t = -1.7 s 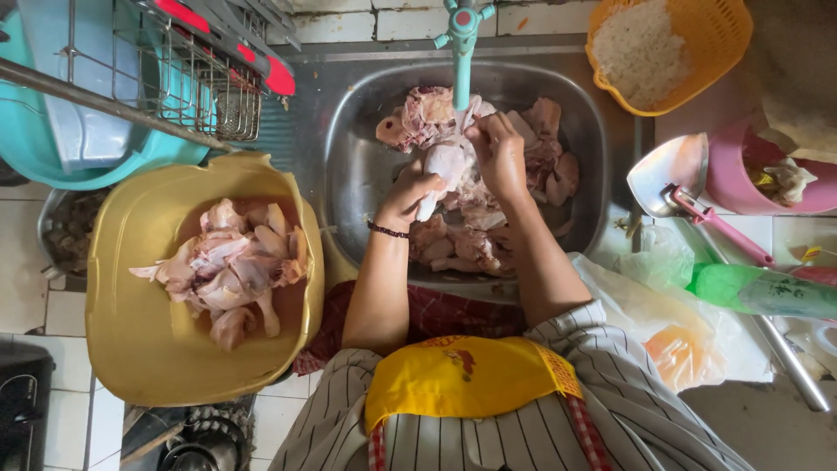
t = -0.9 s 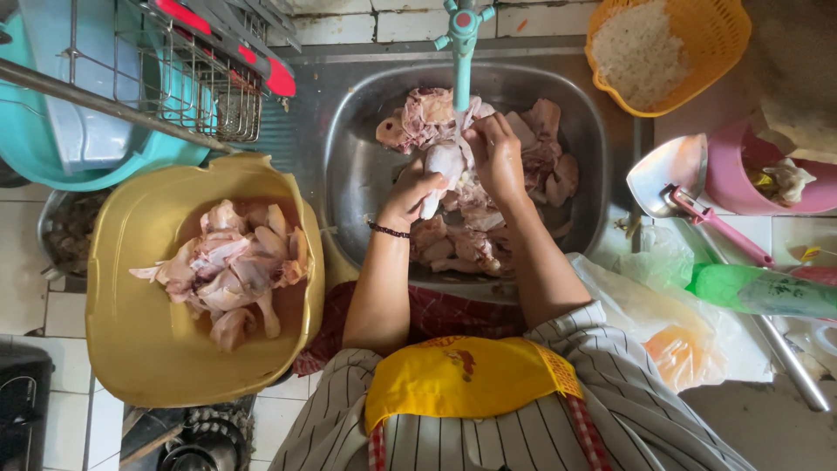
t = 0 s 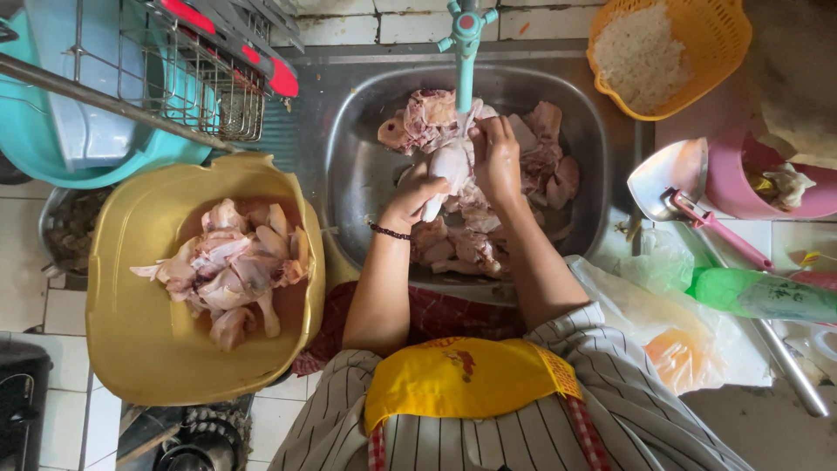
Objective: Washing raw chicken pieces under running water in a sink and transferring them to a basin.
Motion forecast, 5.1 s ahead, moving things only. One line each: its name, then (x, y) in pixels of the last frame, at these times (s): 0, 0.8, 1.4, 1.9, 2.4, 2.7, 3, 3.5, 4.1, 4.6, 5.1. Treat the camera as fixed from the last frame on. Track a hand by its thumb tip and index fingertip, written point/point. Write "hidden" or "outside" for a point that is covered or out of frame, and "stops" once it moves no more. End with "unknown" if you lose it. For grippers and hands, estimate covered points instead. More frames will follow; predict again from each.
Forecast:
raw chicken drumstick: (447, 167) (443, 165) (449, 156) (450, 180) (451, 181) (454, 176) (451, 187) (455, 182) (446, 185) (458, 181) (456, 180)
left hand: (452, 186)/(452, 158) (448, 183)/(449, 161) (457, 173)/(446, 133) (458, 161)/(454, 146) (445, 149)/(446, 146) (443, 145)/(447, 142) (447, 150)/(455, 144) (443, 151)/(455, 146) (435, 147)/(430, 140) (450, 151)/(451, 153) (446, 150)/(447, 151)
right hand: (466, 130)/(474, 135) (453, 144)/(464, 147) (477, 124)/(478, 125) (460, 132)/(454, 140) (453, 137)/(456, 141) (470, 139)/(456, 145) (437, 167)/(444, 152) (462, 137)/(460, 154) (454, 158)/(452, 172) (470, 138)/(458, 145) (469, 137)/(458, 146)

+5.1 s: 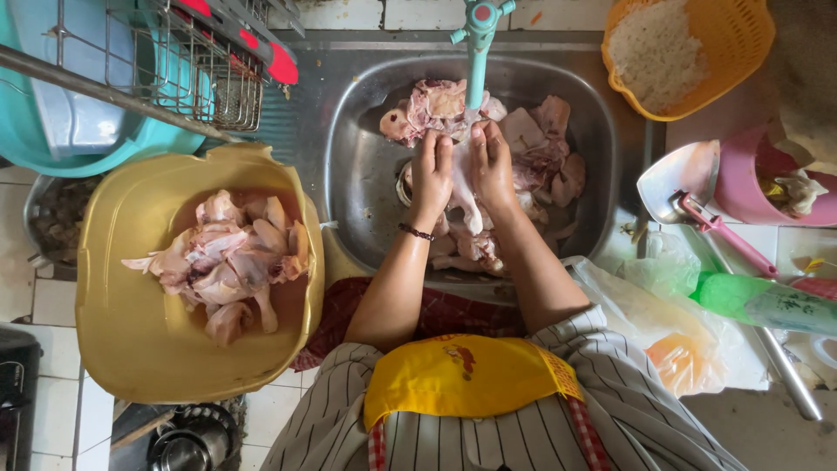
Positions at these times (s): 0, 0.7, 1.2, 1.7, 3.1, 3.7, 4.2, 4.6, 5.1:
raw chicken drumstick: (462, 173) (456, 178) (465, 170) (462, 177) (446, 156) (449, 167) (456, 164) (459, 168) (453, 161)
left hand: (452, 142)/(454, 143) (451, 144)/(447, 141) (457, 142)/(455, 137) (437, 128)/(458, 133) (445, 163)/(456, 167) (446, 146)/(465, 163) (449, 146)/(453, 144) (465, 148)/(456, 133) (442, 139)/(448, 138)
right hand: (477, 129)/(465, 137) (457, 140)/(460, 142) (475, 124)/(471, 136) (440, 144)/(446, 138) (451, 133)/(450, 141) (447, 138)/(452, 154) (469, 124)/(460, 141) (472, 118)/(462, 134) (467, 124)/(462, 140)

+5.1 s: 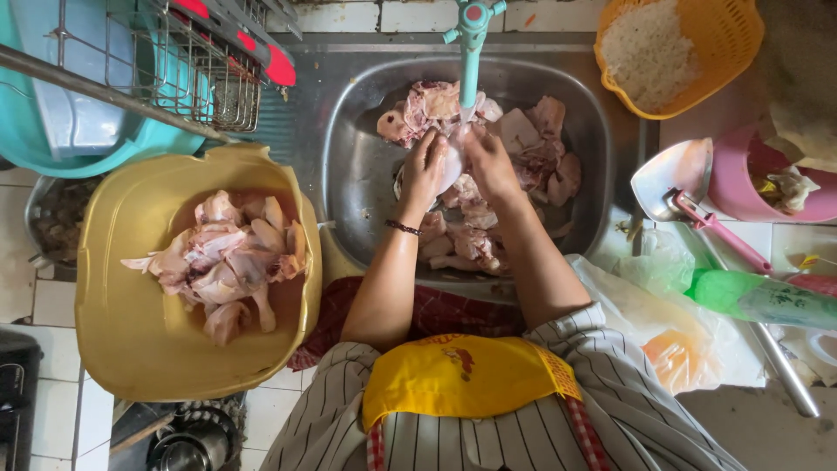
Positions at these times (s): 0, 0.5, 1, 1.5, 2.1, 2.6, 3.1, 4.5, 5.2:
left hand: (441, 143)/(446, 142) (461, 151)/(459, 149) (462, 157)/(476, 143) (471, 182)/(456, 137) (469, 181)/(455, 155) (462, 186)/(450, 164) (469, 186)/(456, 151) (451, 180)/(462, 147) (448, 173)/(455, 151)
right hand: (465, 127)/(460, 144) (471, 120)/(463, 136) (471, 120)/(469, 132) (444, 149)/(456, 145) (450, 146)/(462, 142) (444, 152)/(455, 148) (459, 135)/(471, 132) (436, 161)/(443, 150) (448, 146)/(460, 141)

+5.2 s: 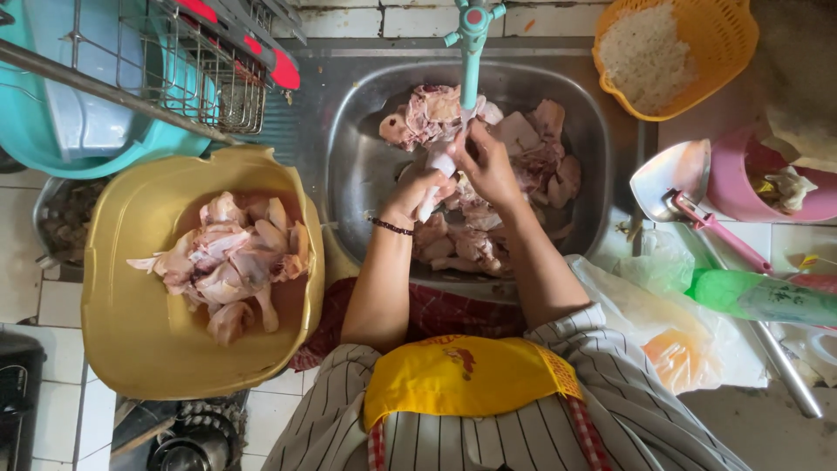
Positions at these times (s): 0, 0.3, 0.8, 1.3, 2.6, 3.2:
raw chicken drumstick: (439, 167) (440, 166) (452, 164) (435, 154) (259, 196) (259, 196)
bony raw chicken piece: hidden hidden hidden hidden (456, 124) (471, 144)
left hand: (448, 176)/(454, 154) (434, 144)/(448, 160) (466, 154)/(460, 148) (430, 143)/(412, 129) (453, 146)/(440, 121) (471, 165)/(465, 152)
right hand: (448, 150)/(460, 145) (442, 149)/(444, 138) (474, 124)/(465, 144) (448, 140)/(446, 133) (458, 126)/(453, 113) (485, 128)/(468, 129)

